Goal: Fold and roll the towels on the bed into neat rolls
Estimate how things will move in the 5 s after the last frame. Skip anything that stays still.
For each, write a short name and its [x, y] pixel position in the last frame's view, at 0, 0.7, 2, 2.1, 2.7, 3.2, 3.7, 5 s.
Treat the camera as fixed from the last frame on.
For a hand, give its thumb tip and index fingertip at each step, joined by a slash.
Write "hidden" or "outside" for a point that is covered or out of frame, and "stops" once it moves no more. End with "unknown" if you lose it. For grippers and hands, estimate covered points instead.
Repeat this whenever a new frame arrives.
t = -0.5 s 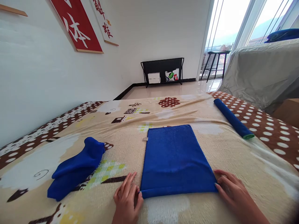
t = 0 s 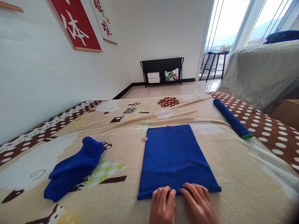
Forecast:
left hand: [168, 197]/[174, 191] [136, 199]/[143, 191] [159, 204]/[161, 188] [168, 205]/[171, 188] [154, 196]/[155, 178] [161, 191]/[162, 174] [137, 209]/[148, 198] [165, 197]/[169, 180]
right hand: [190, 196]/[181, 191] [218, 194]/[212, 186] [207, 203]/[195, 184] [195, 204]/[184, 186] [195, 192]/[192, 174] [193, 186]/[191, 169] [221, 202]/[211, 190] [188, 197]/[180, 181]

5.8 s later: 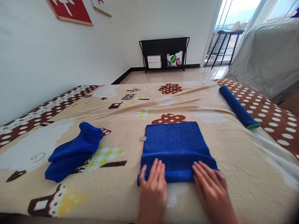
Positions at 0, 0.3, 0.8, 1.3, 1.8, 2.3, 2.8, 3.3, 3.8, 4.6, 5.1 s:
blue towel with white tag: [176, 153] [176, 153] [175, 152] [175, 152] [175, 152] [175, 153] [175, 152] [176, 153] [175, 150] [176, 160] [175, 160]
left hand: [163, 177]/[168, 164] [156, 173]/[155, 160] [155, 172]/[155, 159] [151, 168]/[149, 155] [153, 164]/[149, 151] [157, 160]/[152, 148] [162, 155]/[157, 143] [142, 196]/[153, 182] [142, 178]/[151, 175] [148, 183]/[153, 169] [162, 178]/[165, 163]
right hand: [196, 180]/[191, 167] [207, 173]/[205, 162] [208, 171]/[207, 160] [207, 166]/[208, 152] [201, 162]/[202, 149] [197, 159]/[198, 146] [191, 155]/[193, 143] [217, 188]/[208, 172] [211, 172]/[206, 174] [206, 182]/[201, 167] [197, 175]/[192, 161]

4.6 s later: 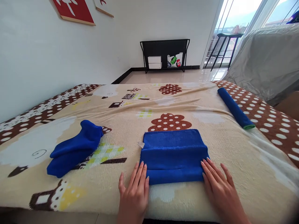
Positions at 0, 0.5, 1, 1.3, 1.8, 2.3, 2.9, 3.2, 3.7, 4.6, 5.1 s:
left hand: [148, 179]/[152, 165] [161, 174]/[164, 161] [146, 169]/[146, 158] [150, 139]/[152, 135] [148, 133]/[149, 133] [148, 130]/[149, 131] [147, 128]/[148, 130] [147, 128]/[147, 129] [157, 135]/[160, 127] [143, 134]/[146, 126] [149, 181]/[159, 170]
right hand: [203, 179]/[198, 164] [195, 172]/[190, 159] [204, 164]/[203, 152] [195, 136]/[191, 131] [194, 130]/[193, 131] [194, 127]/[192, 128] [195, 125]/[193, 125] [195, 125]/[194, 124] [188, 131]/[184, 123] [203, 128]/[201, 121] [204, 175]/[195, 168]

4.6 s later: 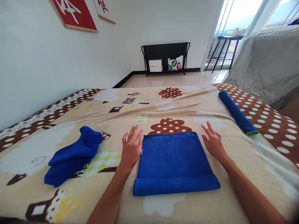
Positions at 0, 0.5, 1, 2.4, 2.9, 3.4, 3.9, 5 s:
blue towel with white tag: [174, 164] [173, 162] [174, 170] [174, 169] [174, 170] [174, 169] [174, 167] [174, 165]
left hand: [141, 142]/[144, 133] [146, 193]/[157, 181] [143, 190]/[151, 188] [146, 198]/[152, 183] [146, 198]/[152, 184] [144, 198]/[151, 184] [157, 186]/[157, 169] [155, 155]/[149, 143]
right hand: [204, 136]/[201, 127] [205, 187]/[195, 179] [208, 192]/[200, 189] [201, 200]/[190, 184] [201, 201]/[191, 184] [201, 199]/[191, 184] [195, 188]/[195, 169] [190, 154]/[191, 142]

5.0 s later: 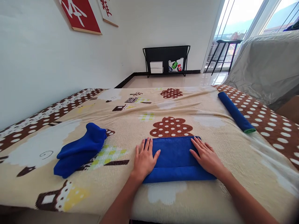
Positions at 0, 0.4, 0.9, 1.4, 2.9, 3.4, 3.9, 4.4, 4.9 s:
blue towel with white tag: [175, 160] [176, 160] [175, 154] [174, 151] [174, 161] [174, 157] [173, 156] [172, 151] [171, 148]
left hand: [158, 150]/[152, 139] [144, 189]/[152, 175] [149, 163]/[155, 161] [156, 168]/[158, 152] [144, 166]/[151, 161] [157, 167]/[155, 152] [144, 165]/[150, 156] [168, 158]/[169, 144] [156, 158]/[154, 146]
right hand: [191, 149]/[192, 138] [214, 187]/[205, 172] [201, 162]/[197, 161] [191, 164]/[193, 150] [205, 164]/[200, 160] [195, 163]/[193, 148] [206, 160]/[199, 151] [178, 155]/[172, 143] [190, 155]/[186, 139]

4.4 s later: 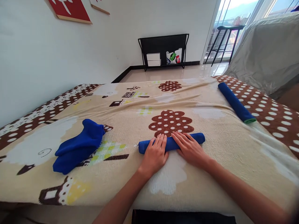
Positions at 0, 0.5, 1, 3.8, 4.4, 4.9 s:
blue towel with white tag: [171, 143] [170, 141] [170, 140] [228, 103] stops
bright blue towel: [80, 146] [80, 146] [80, 146] [78, 142] [195, 122] [183, 127]
left hand: [168, 151]/[168, 136] [155, 151]/[153, 139] [145, 148]/[150, 139] [82, 146]/[80, 144] [178, 122]/[177, 118] [180, 143]/[183, 130]
right hand: [178, 147]/[171, 135] [190, 147]/[186, 131] [196, 141]/[188, 130] unknown

